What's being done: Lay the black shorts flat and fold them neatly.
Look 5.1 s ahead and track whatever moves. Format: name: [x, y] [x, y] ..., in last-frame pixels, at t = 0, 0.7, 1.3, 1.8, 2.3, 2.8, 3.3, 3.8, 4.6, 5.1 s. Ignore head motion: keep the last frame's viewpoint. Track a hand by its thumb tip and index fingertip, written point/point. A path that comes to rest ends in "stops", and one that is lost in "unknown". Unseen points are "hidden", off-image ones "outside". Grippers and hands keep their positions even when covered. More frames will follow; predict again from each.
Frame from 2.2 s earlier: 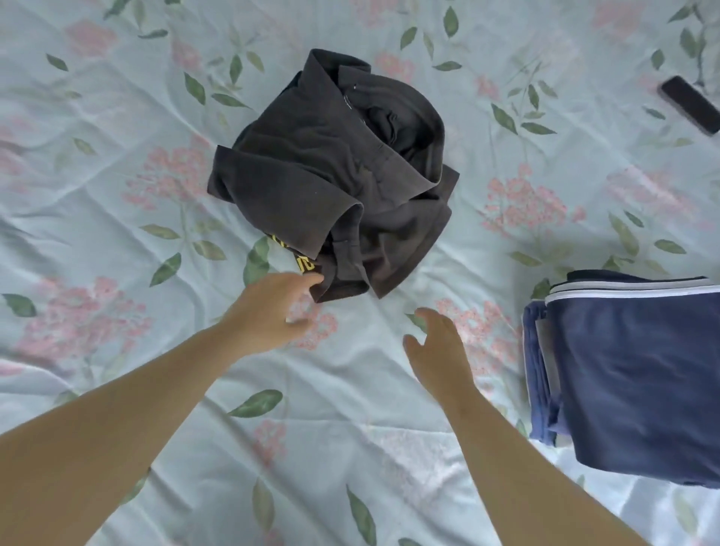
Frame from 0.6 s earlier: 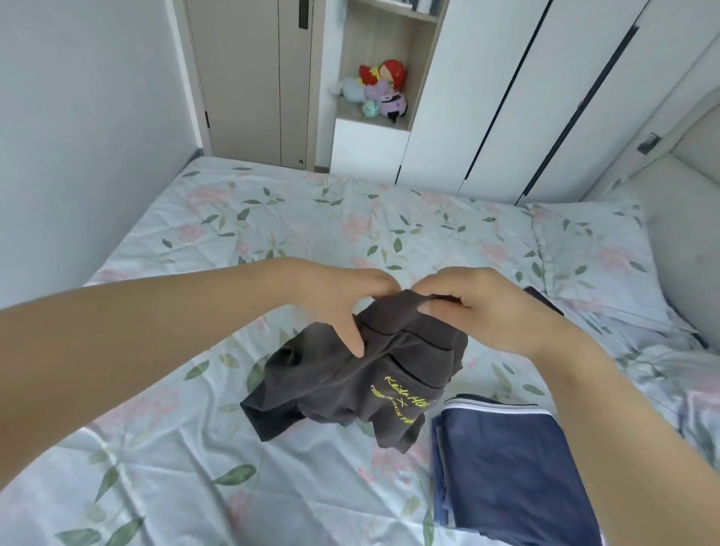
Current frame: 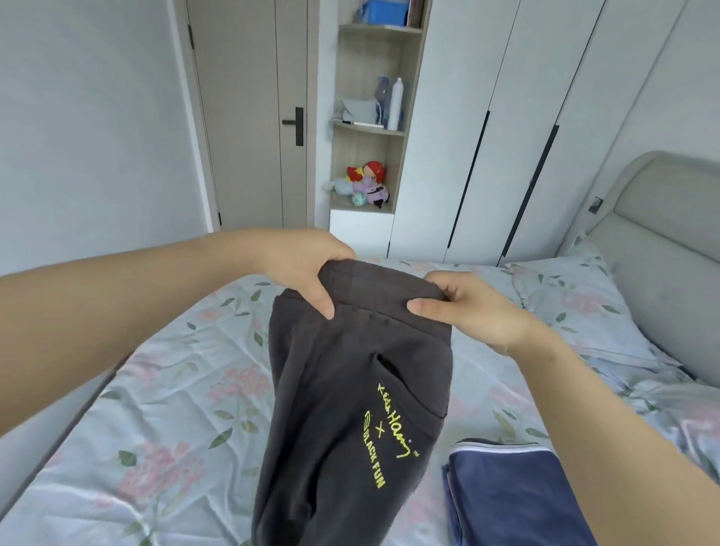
black shorts with yellow print: [349, 394] [325, 469] [331, 450] [317, 451] [286, 410] [290, 404] [291, 400] [288, 409] [271, 394] [293, 420]
left hand: [339, 316]/[345, 288] [220, 396]/[205, 390] [224, 352]/[218, 340] [212, 332]/[192, 328] [179, 307]/[173, 298] [173, 308]/[164, 306] [183, 321]/[220, 282] [179, 315]/[192, 313] [140, 294]/[157, 284] [242, 297]/[246, 289]
right hand: [404, 304]/[414, 312] [427, 398]/[449, 379] [469, 419]/[478, 408] [441, 379]/[475, 384] [435, 342]/[431, 323] [431, 289]/[428, 280] [417, 293]/[423, 275] [412, 316]/[430, 307] [424, 304]/[421, 301] [383, 306]/[381, 314]

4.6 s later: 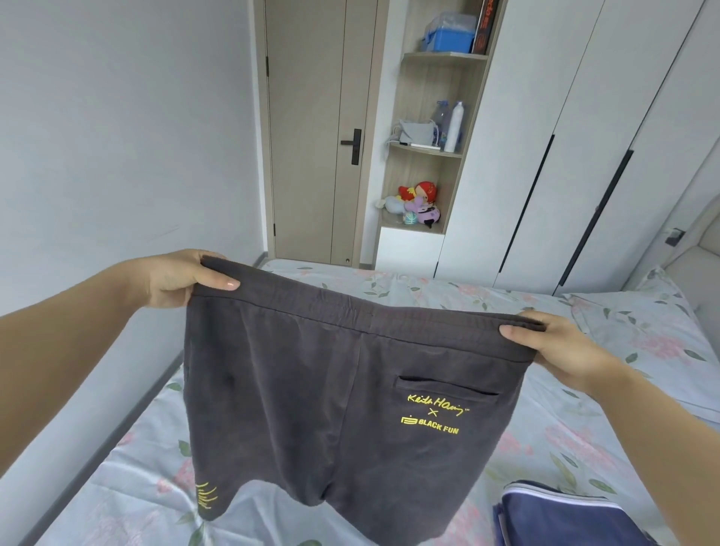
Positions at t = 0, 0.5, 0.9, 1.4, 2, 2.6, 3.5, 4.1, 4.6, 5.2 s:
black shorts with yellow print: [343, 405] [358, 434] [367, 431] [359, 402] [362, 417] [370, 403] [390, 376] [379, 348] [373, 290] [367, 433]
left hand: [240, 298]/[248, 289] [317, 307]/[319, 300] [408, 336]/[391, 306] [347, 297]/[356, 260] [347, 302]/[345, 285] [328, 289]/[330, 268] [339, 307]/[347, 273] [333, 271]/[332, 266] [332, 212]/[334, 205] [329, 430]/[332, 422]
right hand: [498, 331]/[495, 327] [453, 329]/[451, 337] [433, 296]/[394, 321] [404, 349]/[418, 338] [421, 350]/[437, 332] [431, 325]/[449, 310] [434, 330]/[414, 306] [421, 295]/[419, 287] [415, 238]/[420, 233] [424, 477]/[426, 464]

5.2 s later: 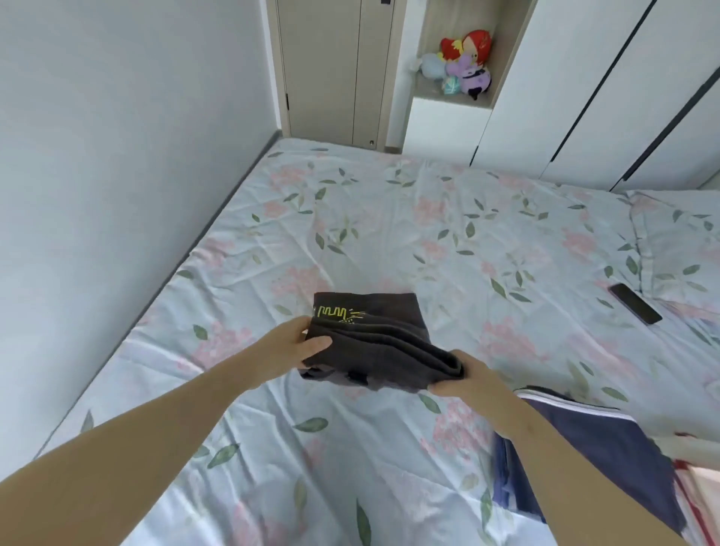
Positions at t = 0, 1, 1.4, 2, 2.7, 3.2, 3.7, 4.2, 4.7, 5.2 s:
black shorts with yellow print: [371, 343] [367, 372] [366, 378] [361, 427] [360, 431] [361, 436] [373, 441] [587, 448] [600, 468] [581, 468]
left hand: [328, 338]/[332, 330] [339, 336]/[324, 313] [333, 448]/[346, 394] [328, 454]/[328, 457] [340, 396]/[338, 385] [336, 413]/[320, 395] [337, 401]/[326, 411] [539, 399]/[512, 405] [594, 449]/[576, 424] [562, 451]/[555, 425]
right hand: [431, 392]/[435, 377] [407, 357]/[423, 335] [386, 445]/[382, 396] [401, 469]/[398, 476] [374, 422]/[378, 407] [385, 418]/[398, 403] [414, 439]/[427, 446] [650, 440]/[659, 450] [618, 461]/[623, 441] [602, 461]/[604, 445]

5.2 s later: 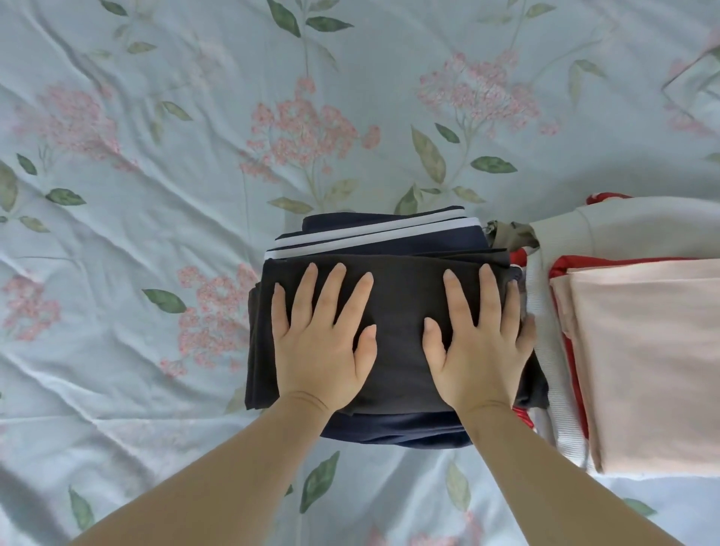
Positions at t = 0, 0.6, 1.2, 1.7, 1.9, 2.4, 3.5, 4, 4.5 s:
black shorts with yellow print: [397, 334] [404, 358] [398, 335] [380, 367] [369, 382] outside hidden hidden outside
pile of folded navy and blue clothes: [396, 427] [396, 427] [352, 419] [359, 463] [364, 490] outside hidden outside outside
left hand: [362, 319]/[358, 276] [371, 306]/[359, 237] [400, 294]/[410, 244] [396, 309]/[396, 288] [377, 326]/[387, 295] [36, 540]/[108, 416] unknown
right hand: [432, 312]/[449, 276] [465, 384]/[576, 400] [451, 361]/[451, 367] [470, 392]/[445, 373] [457, 394]/[427, 376] [215, 498]/[277, 419] unknown

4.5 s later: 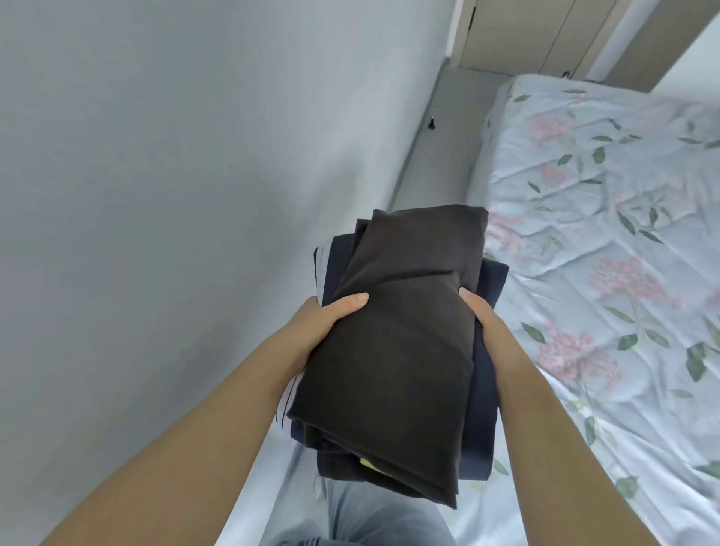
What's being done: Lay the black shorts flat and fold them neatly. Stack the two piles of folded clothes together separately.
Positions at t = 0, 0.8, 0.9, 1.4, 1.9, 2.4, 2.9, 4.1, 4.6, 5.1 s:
black shorts with yellow print: [396, 349] [491, 173] [498, 162] [554, 145] [574, 161] [570, 149] [578, 146] [578, 146] hidden hidden
pile of folded navy and blue clothes: [481, 400] [536, 243] [544, 231] [593, 214] [503, 198] [597, 205] [528, 167] [528, 167] hidden hidden
left hand: [369, 292]/[350, 302] [500, 79]/[480, 108] [511, 65]/[491, 93] [567, 58]/[540, 89] [573, 115]/[548, 101] [566, 118]/[581, 103] [599, 85]/[630, 69] [641, 432]/[706, 438] outside outside
right hand: [457, 291]/[455, 299] [558, 94]/[540, 115] [566, 81]/[548, 98] [610, 70]/[596, 92] [616, 111]/[638, 111] [577, 130]/[597, 125] [609, 108]/[649, 107] [628, 474]/[695, 511] outside outside

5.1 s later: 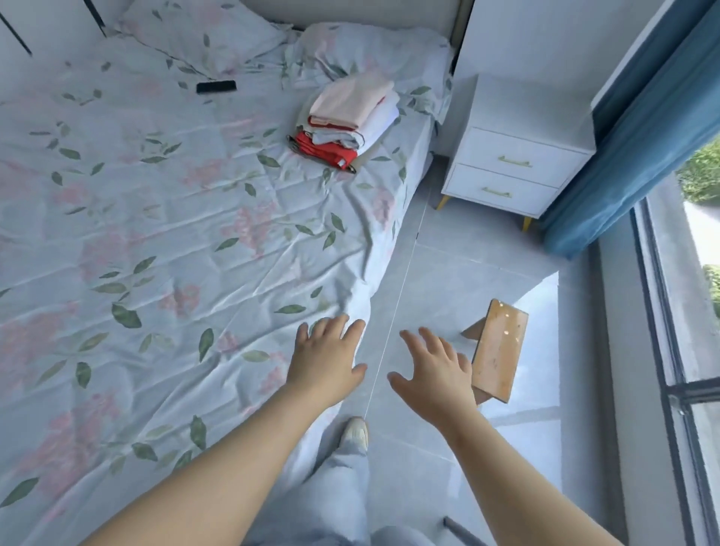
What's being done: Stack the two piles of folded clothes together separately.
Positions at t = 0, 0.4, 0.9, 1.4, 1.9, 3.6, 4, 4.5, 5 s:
pile of folded pink, white and red clothes: [349, 113] [349, 113] [349, 113] [349, 113] [353, 124] [367, 133] [369, 127] [378, 201] [368, 403]
left hand: [365, 354]/[361, 312] [389, 216]/[382, 190] [390, 131]/[375, 115] [357, 82]/[347, 85] [346, 103]/[318, 94] [353, 94]/[340, 118] [353, 95]/[336, 132] [370, 203]/[351, 226] [364, 465]/[342, 475]
right hand: [389, 366]/[401, 324] [421, 226]/[424, 200] [420, 129]/[414, 116] [387, 81]/[395, 94] [365, 100]/[377, 126] [376, 98]/[376, 121] [357, 83]/[352, 97] [333, 143]/[320, 161] [274, 369]/[264, 397]

